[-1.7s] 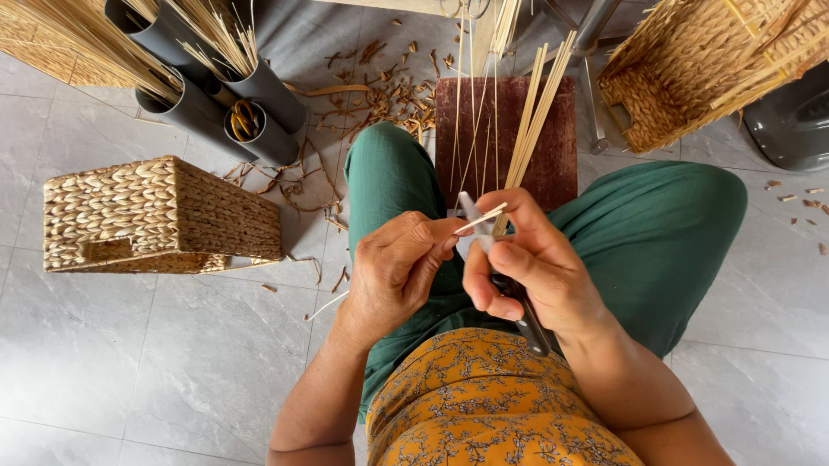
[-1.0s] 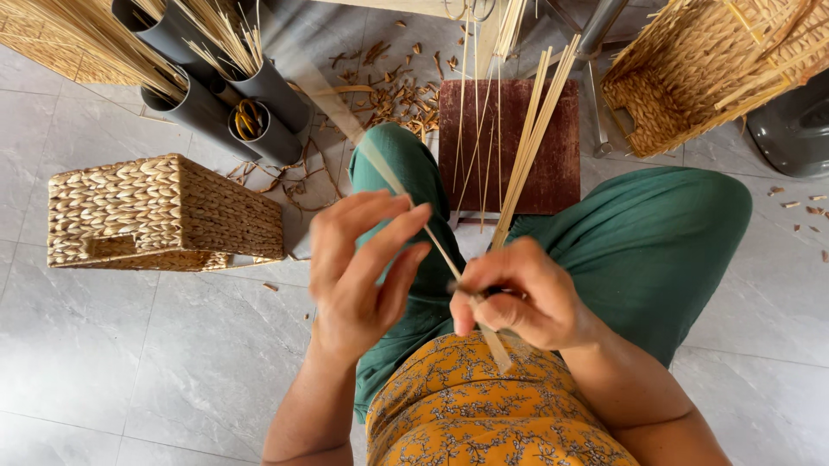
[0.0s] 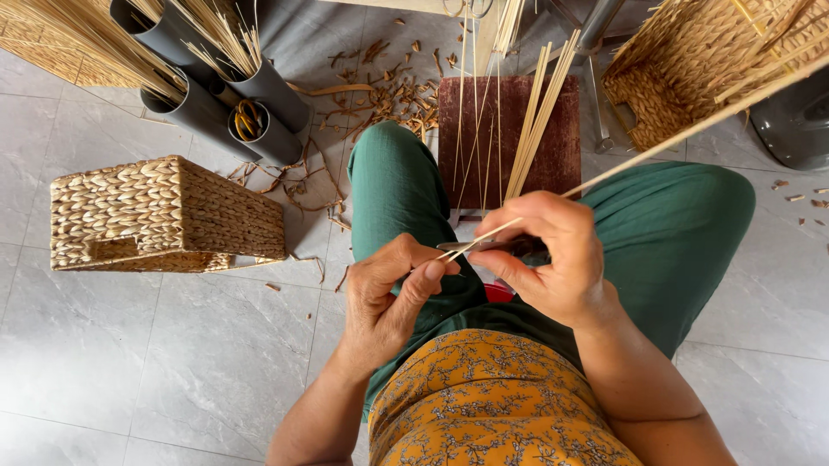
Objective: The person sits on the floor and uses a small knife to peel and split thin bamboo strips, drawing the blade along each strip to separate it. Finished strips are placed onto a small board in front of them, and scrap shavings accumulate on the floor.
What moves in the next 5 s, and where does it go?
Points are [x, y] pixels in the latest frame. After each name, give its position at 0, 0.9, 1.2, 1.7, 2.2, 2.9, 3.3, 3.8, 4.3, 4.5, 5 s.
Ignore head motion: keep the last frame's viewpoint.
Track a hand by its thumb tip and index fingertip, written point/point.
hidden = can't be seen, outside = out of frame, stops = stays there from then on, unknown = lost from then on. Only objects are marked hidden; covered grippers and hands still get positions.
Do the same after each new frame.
small black-handled knife: [495, 246] [539, 237] [535, 239] [513, 267] [510, 270] [526, 252] [517, 260] [521, 253] [526, 242] [513, 256] [530, 236]
long thin bamboo strip: [628, 164] [581, 153] [598, 155] [564, 164] [559, 161] [545, 189] [535, 197] [528, 200] [541, 193] [526, 183] [531, 187]
left hand: [439, 264]/[448, 269] [449, 296]/[461, 312] [441, 306]/[454, 296] [478, 252]/[483, 263] [475, 264]/[476, 278] [474, 279]/[482, 286] [488, 265]/[484, 273] [462, 290]/[459, 303] [447, 289]/[463, 281] [475, 264]/[484, 268] [450, 297]/[449, 311]
right hand: [475, 257]/[496, 215] [528, 227]/[530, 194] [528, 236]/[525, 204] [494, 266]/[484, 230] [491, 265]/[486, 248] [513, 245]/[504, 235] [503, 257]/[499, 234] [509, 243]/[501, 231] [514, 237]/[505, 230] [489, 254]/[485, 234] [511, 226]/[503, 222]

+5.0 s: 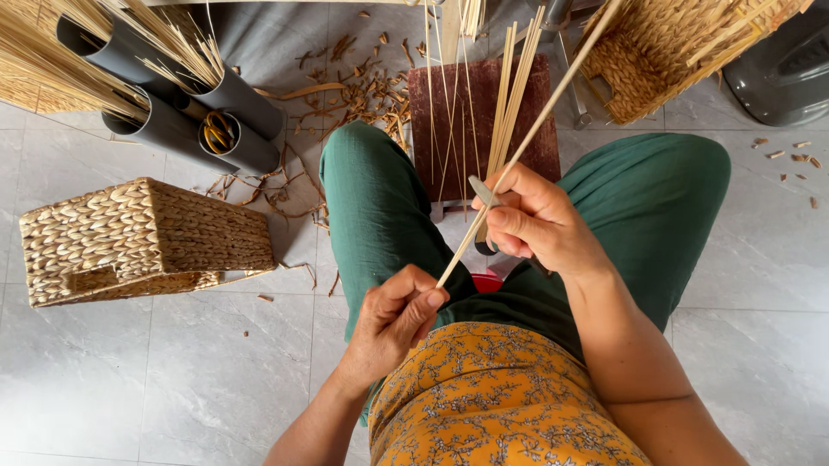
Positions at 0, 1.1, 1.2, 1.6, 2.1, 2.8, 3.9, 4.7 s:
small black-handled knife: [509, 224] [493, 230] [530, 203] [599, 158] [489, 235] [610, 166] [531, 208] [526, 152]
long thin bamboo strip: [505, 175] [477, 195] [488, 211] [462, 230] [436, 198] [528, 174] [368, 155] [343, 153]
shorter split bamboo strip: hidden hidden hidden hidden hidden [287, 122] [382, 83] [308, 81]
left hand: [436, 293]/[437, 307] [432, 283]/[442, 296] [431, 299]/[439, 312] [400, 316]/[412, 325] [421, 266]/[434, 263] [307, 220]/[321, 207] [384, 147]/[395, 154] [364, 140]/[365, 145]
right hand: [489, 216]/[481, 212] [486, 205]/[474, 209] [512, 186]/[500, 189] [608, 118]/[596, 109] [457, 226]/[448, 217] [607, 126]/[604, 138] [538, 160]/[516, 168] [523, 144]/[541, 110]

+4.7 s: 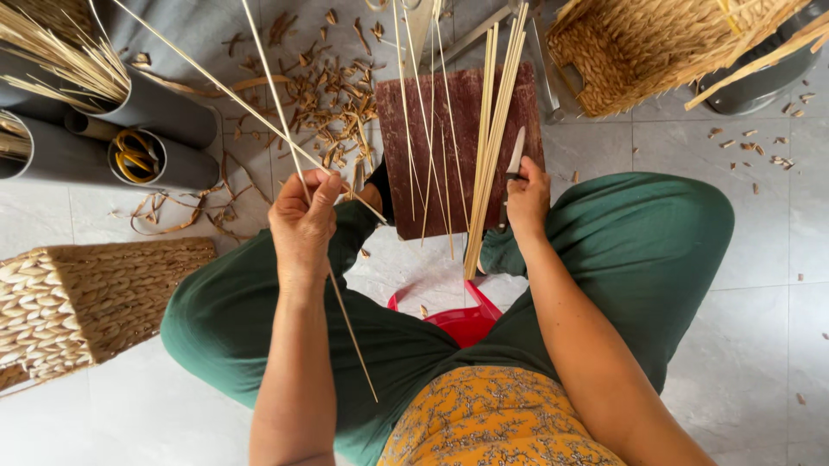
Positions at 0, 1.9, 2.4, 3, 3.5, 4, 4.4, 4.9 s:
long thin bamboo strip: [307, 194] [388, 121] [394, 133] [392, 124] [393, 113] [338, 141] [312, 155] [302, 159]
shorter split bamboo strip: [253, 111] [354, 87] [368, 88] [362, 79] [353, 62] [262, 81] [219, 117] [226, 88]
large metal scissors: hidden hidden hidden hidden [550, 93] [457, 221] [413, 207] [399, 219]
left hand: [331, 179]/[332, 182] [420, 127]/[417, 132] [424, 126]/[421, 133] [423, 132]/[422, 138] [424, 118]/[421, 122] [359, 108]/[363, 116] [340, 134]/[343, 144] [330, 148]/[336, 152]

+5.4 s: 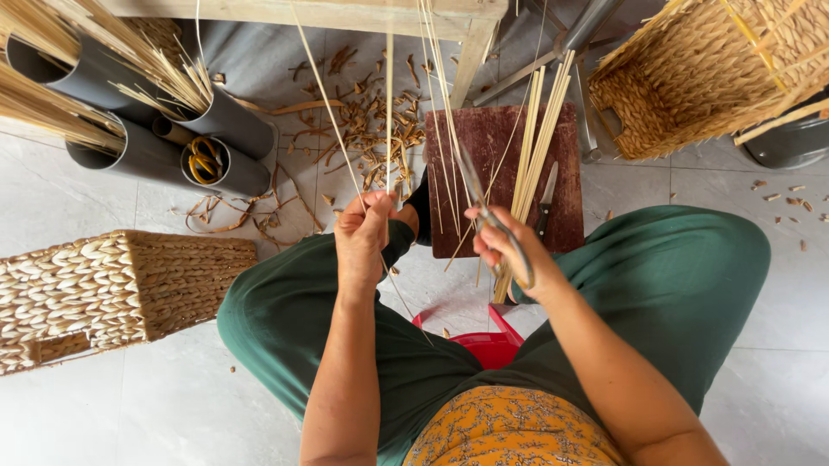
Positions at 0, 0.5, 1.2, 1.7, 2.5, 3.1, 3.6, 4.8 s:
small black-handled knife: [545, 205] [545, 205] [545, 205] [545, 205] [545, 205] [545, 205] [545, 205] [526, 237]
long thin bamboo strip: [352, 175] [333, 159] [294, 159] [338, 93] [325, 120] [351, 178] [354, 195] [426, 258]
shorter split bamboo strip: [390, 97] [459, 138] [372, 127] [371, 29] [386, 7] stops
large metal scissors: [487, 214] [545, 125] [557, 140] [567, 155] [522, 156] [473, 5] hidden hidden
left hand: [384, 191]/[391, 190] [392, 234]/[396, 231] [367, 204]/[373, 205] [373, 72]/[376, 86] [325, 100]/[340, 98] [359, 188]/[364, 177] [353, 196]/[358, 186] [416, 296]/[423, 292]
right hand: [475, 223]/[461, 209] [542, 158]/[522, 122] [548, 170]/[533, 142] [564, 179]/[546, 156] [503, 162]/[509, 137] [457, 33]/outside unknown

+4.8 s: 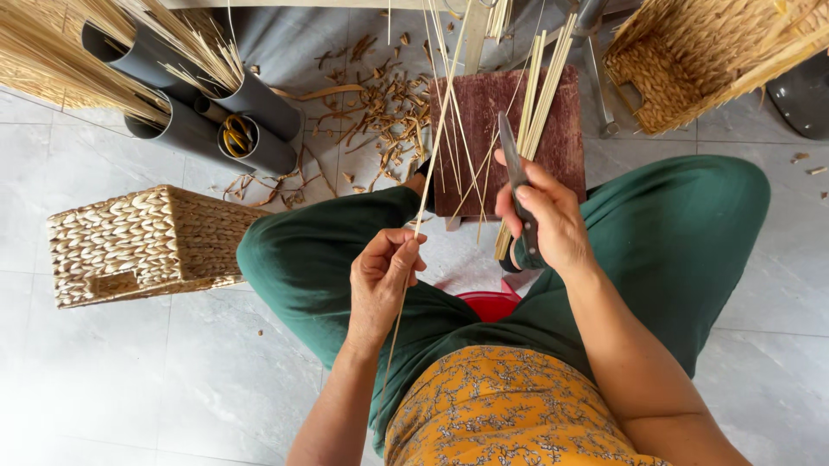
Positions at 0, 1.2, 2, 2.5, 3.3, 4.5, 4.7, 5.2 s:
small black-handled knife: [519, 188] [515, 307] [494, 315] [529, 299] [564, 272] [496, 324] [498, 324] [592, 269]
long thin bamboo strip: [422, 207] [567, 214] [573, 210] [554, 225] [469, 298] [460, 307] [459, 310] [423, 311]
left hand: [412, 241]/[421, 240] [448, 323]/[447, 315] [450, 331]/[453, 322] [441, 339]/[447, 327] [422, 337]/[431, 334] [447, 327]/[448, 320] [448, 329]/[448, 324] [413, 333]/[424, 333]
right hand: [519, 189]/[496, 158] [503, 298]/[484, 301] [488, 313]/[459, 295] [520, 286]/[495, 271] [568, 250]/[532, 226] [481, 310]/[455, 303] [487, 311]/[463, 302] [596, 242]/[570, 199]

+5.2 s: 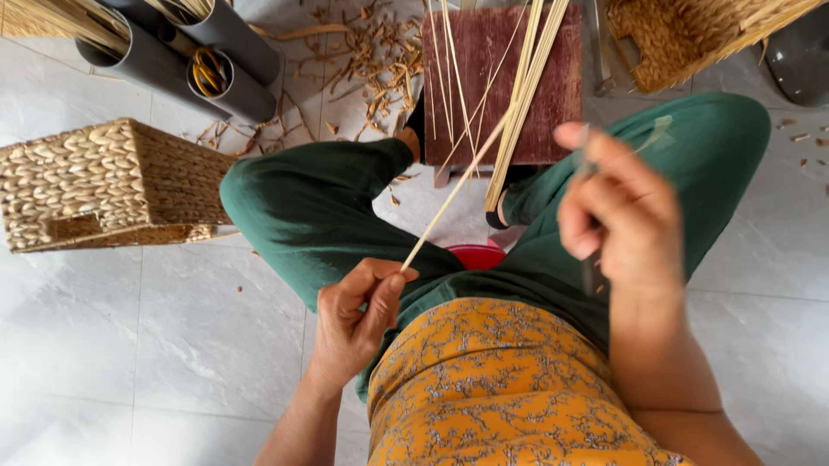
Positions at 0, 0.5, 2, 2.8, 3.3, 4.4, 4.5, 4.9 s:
small black-handled knife: [587, 214] [487, 263] [497, 262] [503, 257] [506, 253] [510, 252] [587, 178] [515, 236]
long thin bamboo strip: [412, 256] [452, 246] [437, 266] [423, 273] [430, 270] [427, 265] [413, 267] [434, 249]
left hand: [402, 278]/[412, 278] [448, 258]/[452, 249] [439, 267]/[444, 263] [426, 273]/[432, 266] [441, 263]/[443, 258] [426, 261]/[436, 264] [416, 261]/[428, 266] [434, 253]/[448, 246]
right hand: [595, 182]/[570, 138] [475, 252]/[453, 245] [482, 244]/[457, 244] [489, 235]/[463, 229] [489, 235]/[466, 236] [506, 202]/[479, 193] [564, 139]/[536, 121] [495, 210]/[466, 197]

